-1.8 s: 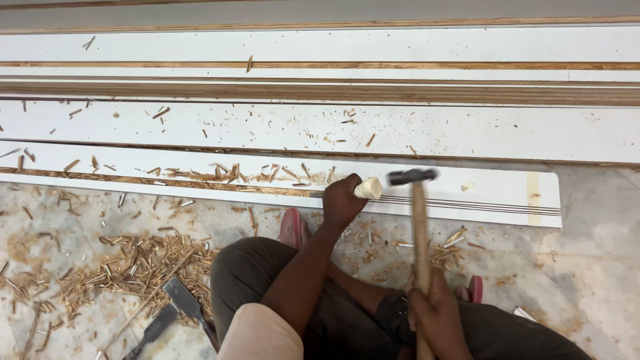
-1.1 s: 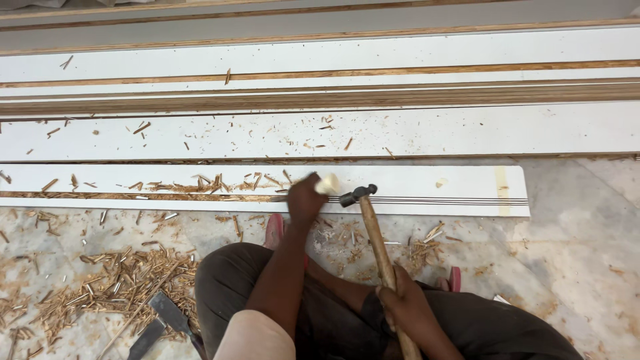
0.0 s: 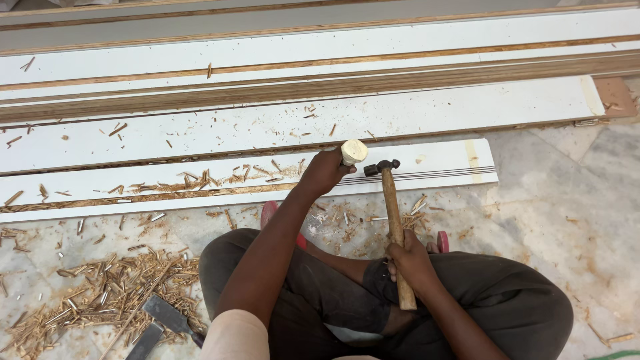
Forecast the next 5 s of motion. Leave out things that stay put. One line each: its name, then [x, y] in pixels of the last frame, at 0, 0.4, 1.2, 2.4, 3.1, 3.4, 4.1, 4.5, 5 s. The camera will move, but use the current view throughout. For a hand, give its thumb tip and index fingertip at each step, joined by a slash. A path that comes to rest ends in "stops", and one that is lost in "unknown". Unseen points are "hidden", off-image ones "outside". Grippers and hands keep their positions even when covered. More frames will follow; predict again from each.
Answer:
ball-peen hammer with wooden handle: [395, 222] [395, 222] [392, 222] [581, 169] [493, 186] [529, 170] [410, 223] [474, 207] [423, 221]
chisel with white-capped handle: [348, 158] [353, 157] [355, 156] [353, 154] [354, 154] [357, 158] [366, 160] stops
left hand: [356, 170]/[351, 156] [361, 169]/[354, 154] [362, 168]/[355, 154] [359, 168]/[356, 155] [359, 168]/[354, 157] [360, 169]/[361, 156] [362, 174]/[362, 164] stops
right hand: [388, 246]/[390, 241] [387, 245]/[390, 238] [384, 245]/[387, 241] [487, 232]/[506, 213] [437, 230]/[453, 214] [486, 229]/[496, 209] [404, 246]/[413, 239] [438, 234]/[445, 228] [413, 237]/[419, 235]

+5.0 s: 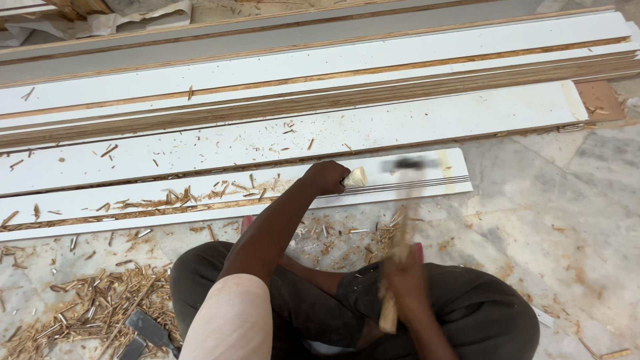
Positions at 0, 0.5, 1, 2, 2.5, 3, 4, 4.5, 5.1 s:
ball-peen hammer with wooden handle: [400, 235] [497, 220] [450, 218] [441, 220] [440, 218] [436, 219] [395, 209] [391, 224] [388, 230]
chisel with white-capped handle: [347, 180] [347, 178] [349, 182] [304, 176] [310, 170] [306, 174] [308, 167] [311, 174] [310, 176]
left hand: [340, 190]/[343, 182] [355, 192]/[350, 166] [370, 185]/[354, 168] [310, 183]/[309, 169] [317, 178]/[313, 170] [311, 181]/[308, 170] [314, 175]/[309, 168] [318, 182]/[311, 168] [317, 184]/[311, 170]
right hand: [390, 251]/[397, 249] [459, 237]/[467, 231] [429, 238]/[432, 231] [422, 236]/[423, 230] [419, 236]/[422, 229] [418, 239]/[422, 230] [381, 255]/[390, 233] [380, 264]/[390, 242] [377, 270]/[386, 248]

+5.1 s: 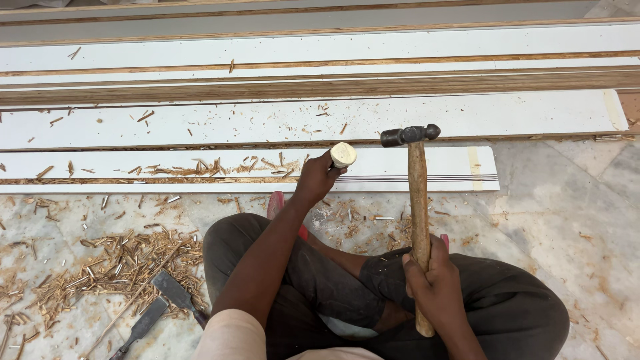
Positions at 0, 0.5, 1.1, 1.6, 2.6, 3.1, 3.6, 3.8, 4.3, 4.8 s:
ball-peen hammer with wooden handle: [420, 220] [466, 190] [401, 225] [418, 230] [421, 235] [441, 222] [447, 219] [442, 212] [342, 167] [294, 142]
chisel with white-capped handle: [339, 160] [344, 162] [351, 161] [370, 168] [371, 171] [302, 143] [294, 148] [296, 148] stops
left hand: [345, 169]/[341, 154] [349, 171]/[344, 157] [357, 173]/[352, 162] [369, 177]/[368, 168] [366, 181]/[363, 171] [311, 146]/[298, 135] [313, 139]/[303, 142] [310, 145]/[299, 139] [308, 143]/[293, 140] [311, 145]/[296, 145]
right hand: [406, 258]/[415, 238] [430, 251]/[450, 232] [399, 245]/[412, 230] [412, 251]/[419, 242] [410, 253]/[411, 246] [425, 238]/[429, 231] [429, 238]/[434, 231] [423, 231]/[430, 227] [343, 200]/[355, 191] [310, 171]/[317, 153]

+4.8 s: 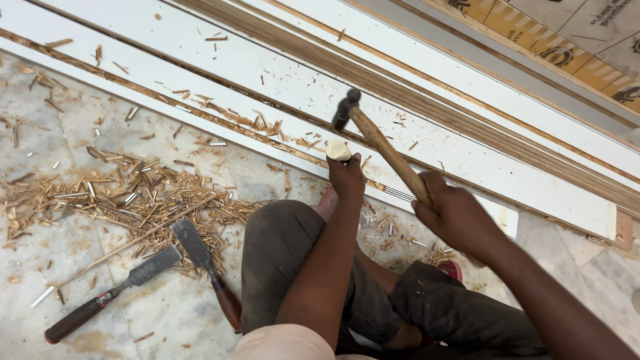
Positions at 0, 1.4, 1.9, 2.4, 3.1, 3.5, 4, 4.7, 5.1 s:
ball-peen hammer with wooden handle: [402, 168] [342, 153] [319, 150] [335, 153] [354, 169] [377, 165] [372, 169] [405, 181] [387, 152]
chisel with white-capped handle: [341, 155] [347, 172] [353, 175] [360, 177] [363, 179] stops
left hand: [358, 156]/[340, 147] [360, 167]/[349, 159] [367, 167]/[355, 160] [378, 168]/[364, 158] [368, 176]/[358, 170] [380, 178]/[368, 170] [377, 178]/[366, 170] [389, 188]/[380, 181] [382, 182]/[376, 176]
right hand: [412, 207]/[421, 190] [382, 168]/[368, 148] [374, 173]/[348, 141] [381, 178]/[351, 138] [408, 196]/[372, 159] [420, 172]/[372, 148] [419, 183]/[372, 156] [444, 199]/[403, 163] [428, 180]/[391, 138]

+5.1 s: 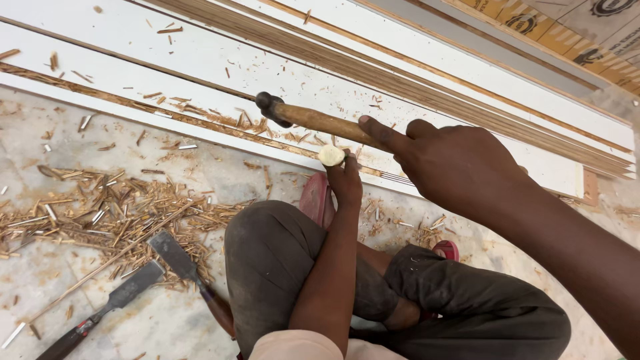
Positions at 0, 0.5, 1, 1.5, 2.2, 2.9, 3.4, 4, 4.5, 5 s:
ball-peen hammer with wooden handle: [360, 133] [355, 144] [337, 148] [335, 137] [383, 161] [385, 149] [396, 156] [377, 152] [379, 158] [400, 168]
chisel with white-capped handle: [335, 158] [338, 158] [341, 161] [341, 159] [350, 172] [348, 163] [353, 168] [348, 169] [352, 174] [351, 181]
left hand: [352, 158]/[345, 151] [354, 158]/[344, 148] [359, 161]/[347, 151] [360, 160]/[349, 154] [365, 169]/[359, 161] [366, 164]/[357, 158] [367, 165]/[361, 156] [367, 171]/[365, 165] [371, 172]/[368, 169] [371, 174]/[366, 172]
right hand: [404, 160]/[363, 117] [410, 162]/[356, 130] [400, 165]/[343, 133] [408, 164]/[360, 128] [436, 170]/[380, 146] [431, 163]/[385, 136] [436, 168]/[390, 143] [439, 176]/[387, 141] [430, 179]/[384, 145] [439, 184]/[390, 155]

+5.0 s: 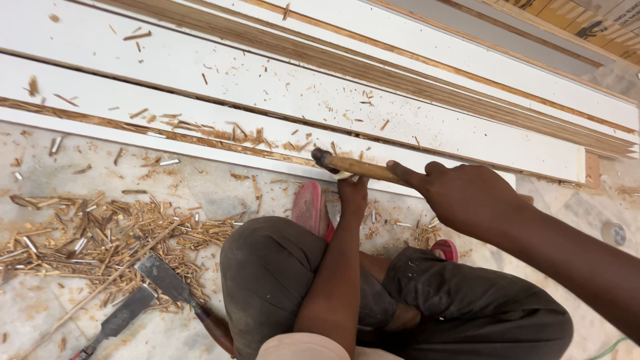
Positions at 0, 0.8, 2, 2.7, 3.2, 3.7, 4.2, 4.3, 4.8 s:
ball-peen hammer with wooden handle: [395, 176] [424, 170] [393, 180] [398, 175] [390, 172] [402, 187] [415, 186] [419, 185] [405, 175]
chisel with white-capped handle: [346, 177] [336, 163] hidden [346, 156] [346, 172] [359, 163] [360, 159] [356, 172] [352, 171]
left hand: [367, 170]/[361, 167] [355, 163]/[345, 159] [364, 172]/[358, 166] [368, 168]/[360, 165] [365, 169]/[357, 160] [378, 171]/[370, 173] [374, 174]/[368, 170] [373, 174]/[364, 169] [370, 168]/[363, 159]
right hand: [437, 193]/[384, 161] [452, 207]/[433, 155] [455, 212]/[395, 166] [456, 196]/[392, 163] [448, 205]/[397, 161] [461, 218]/[411, 178] [464, 215]/[422, 175] [463, 216]/[428, 175] [448, 207]/[407, 163]

